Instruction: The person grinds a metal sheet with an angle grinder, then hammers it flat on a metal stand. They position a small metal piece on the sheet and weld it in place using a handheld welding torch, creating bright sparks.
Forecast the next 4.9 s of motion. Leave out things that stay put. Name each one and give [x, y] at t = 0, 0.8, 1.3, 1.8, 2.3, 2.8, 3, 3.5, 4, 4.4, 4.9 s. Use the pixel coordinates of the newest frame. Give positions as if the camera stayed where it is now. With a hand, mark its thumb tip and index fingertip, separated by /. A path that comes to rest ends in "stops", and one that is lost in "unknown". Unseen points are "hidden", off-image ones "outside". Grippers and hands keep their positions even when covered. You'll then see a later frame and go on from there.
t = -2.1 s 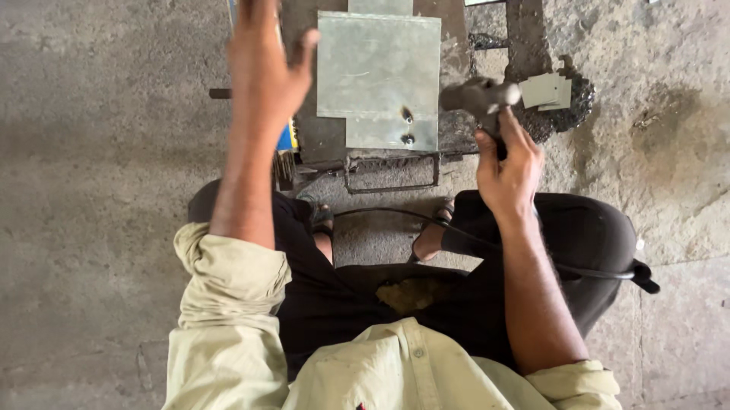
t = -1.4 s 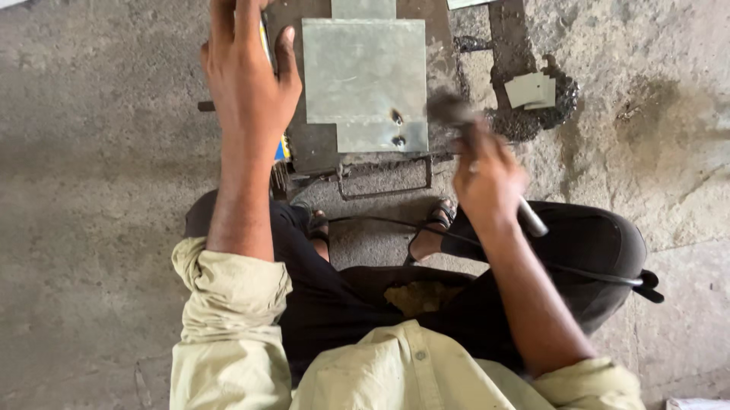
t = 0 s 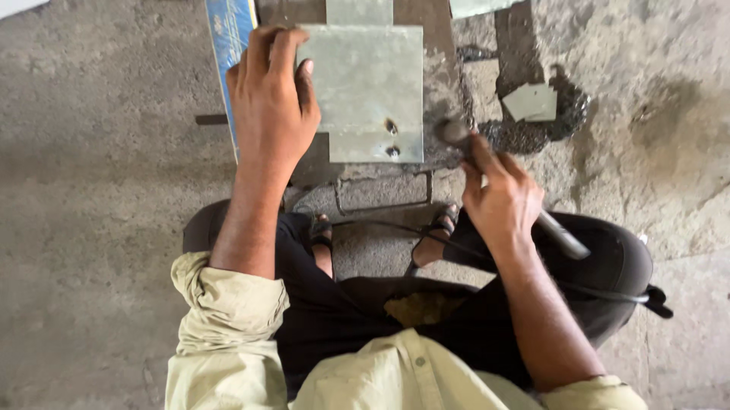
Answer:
ball-peen hammer with metal handle: [493, 173] [559, 158] [514, 156] [464, 204] [491, 175] [505, 164] [507, 141] [526, 137] [525, 149] [508, 152] [503, 160]
black welding electrode holder with cable: [656, 301] [656, 301] [656, 301] [656, 301] [656, 301] [656, 301] [656, 301] [656, 301] [608, 232] [494, 167] [503, 158]
left hand: [307, 66]/[302, 40] [352, 76]/[356, 53] [407, 149]/[406, 111] [496, 205]/[472, 188] [529, 160]/[503, 150] [536, 123]/[517, 131] [520, 100]/[502, 109] [534, 88]/[519, 100] [515, 119]/[523, 137] [506, 115]/[499, 130] [546, 132]/[514, 135]
right hand: [469, 162]/[480, 138] [567, 152]/[567, 141] [500, 172]/[510, 148] [437, 211]/[432, 178] [478, 179]/[450, 156] [472, 165]/[494, 127] [536, 185]/[556, 152] [569, 299]/[546, 304] [613, 243]/[606, 225] [497, 185]/[511, 152] [500, 185]/[516, 154]

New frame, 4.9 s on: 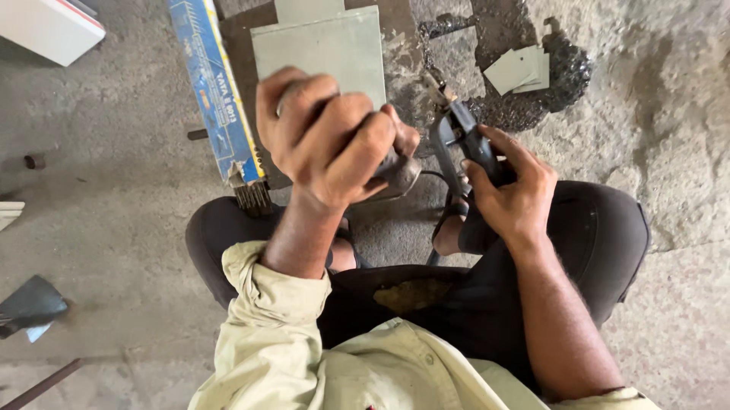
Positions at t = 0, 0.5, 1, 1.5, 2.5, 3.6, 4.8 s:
ball-peen hammer with metal handle: [365, 154] [371, 154] [387, 145] [393, 141] stops
black welding electrode holder with cable: [468, 134] [472, 141] [447, 160] [444, 168] [449, 160] [448, 167] [452, 167]
left hand: [410, 115]/[382, 122] [416, 132]/[384, 124] [439, 127]/[405, 113] [434, 110]/[410, 112] [444, 126]/[409, 108] [444, 117]/[411, 111] [433, 110]/[414, 112]
right hand: [473, 166]/[487, 126] [473, 165]/[487, 127] [452, 178]/[456, 146] [445, 178]/[447, 146] [450, 176]/[458, 143] stops

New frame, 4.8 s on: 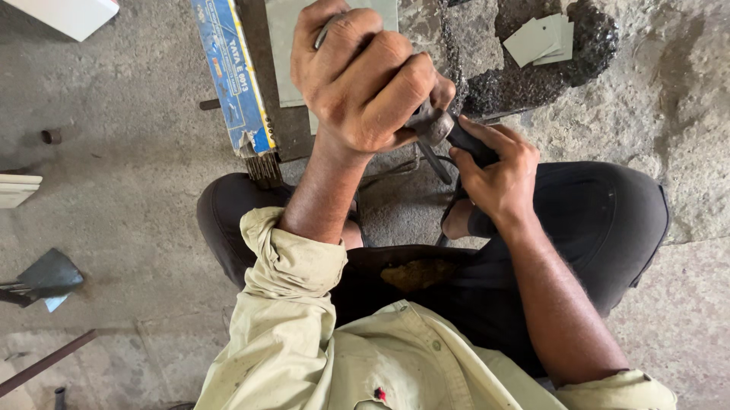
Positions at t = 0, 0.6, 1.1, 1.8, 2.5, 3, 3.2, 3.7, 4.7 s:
ball-peen hammer with metal handle: [401, 100] [400, 100] [397, 102] [398, 82] [260, 126] [300, 141] [385, 98] [388, 76] [423, 81]
black welding electrode holder with cable: [462, 137] [462, 133] [566, 93] outside [689, 264] [492, 369] stops
left hand: [444, 63]/[423, 67] [456, 78]/[420, 64] [444, 65]/[417, 64] [443, 52]/[420, 54] [283, 107]/[271, 98] [298, 128]/[277, 125] [307, 102]/[270, 62] [146, 26]/[118, 23] [167, 23]/[150, 24]
right hand: [458, 152]/[464, 117] [463, 147]/[466, 114] [587, 107]/[580, 85] outside outside [323, 162]/[329, 129] [386, 118]/[396, 87] [387, 94]/[395, 50] [404, 98]/[421, 60]

